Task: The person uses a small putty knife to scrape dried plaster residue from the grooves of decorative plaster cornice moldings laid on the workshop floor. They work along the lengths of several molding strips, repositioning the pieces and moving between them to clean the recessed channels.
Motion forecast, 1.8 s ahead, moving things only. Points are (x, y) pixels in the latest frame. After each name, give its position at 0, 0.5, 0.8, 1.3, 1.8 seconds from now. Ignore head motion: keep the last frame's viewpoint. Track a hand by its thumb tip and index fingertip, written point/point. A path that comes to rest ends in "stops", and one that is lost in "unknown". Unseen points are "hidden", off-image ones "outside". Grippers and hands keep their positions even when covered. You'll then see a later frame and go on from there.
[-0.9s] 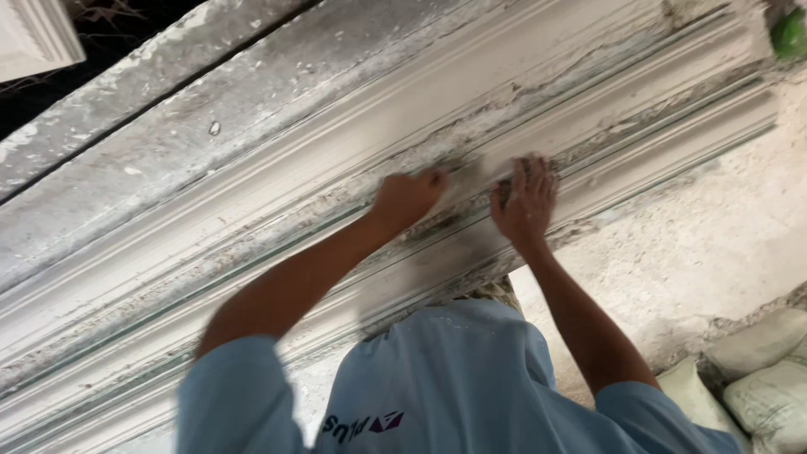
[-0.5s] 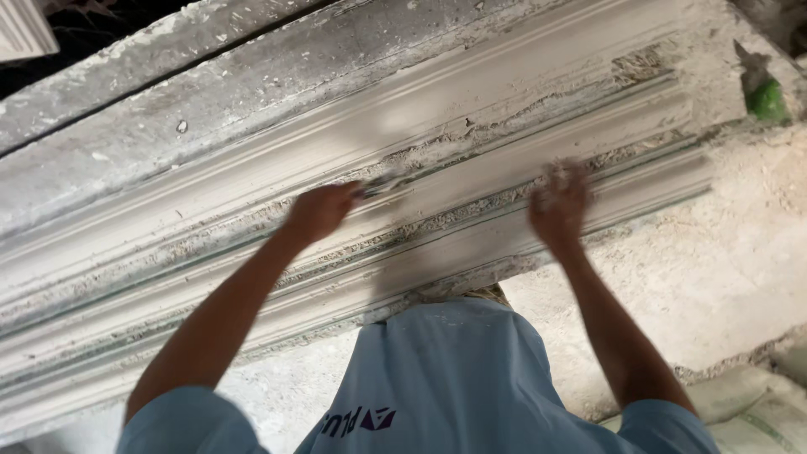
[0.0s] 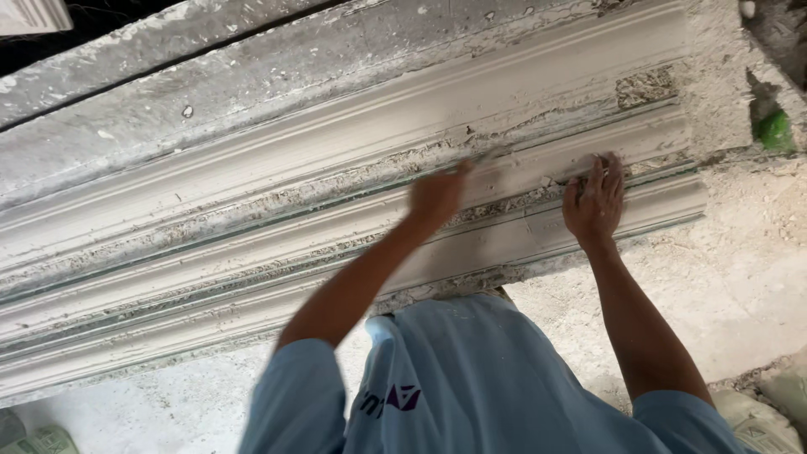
small metal putty knife: (484, 158) (478, 154) (542, 143) (472, 174) (478, 172)
left hand: (463, 178)/(464, 156) (465, 171)/(455, 153) (523, 167)/(543, 131) (435, 198)/(454, 174) (436, 198)/(457, 175)
right hand: (575, 176)/(599, 149) (567, 172)/(599, 147) (617, 166)/(641, 137) (625, 172)/(656, 149) (623, 170)/(655, 145)

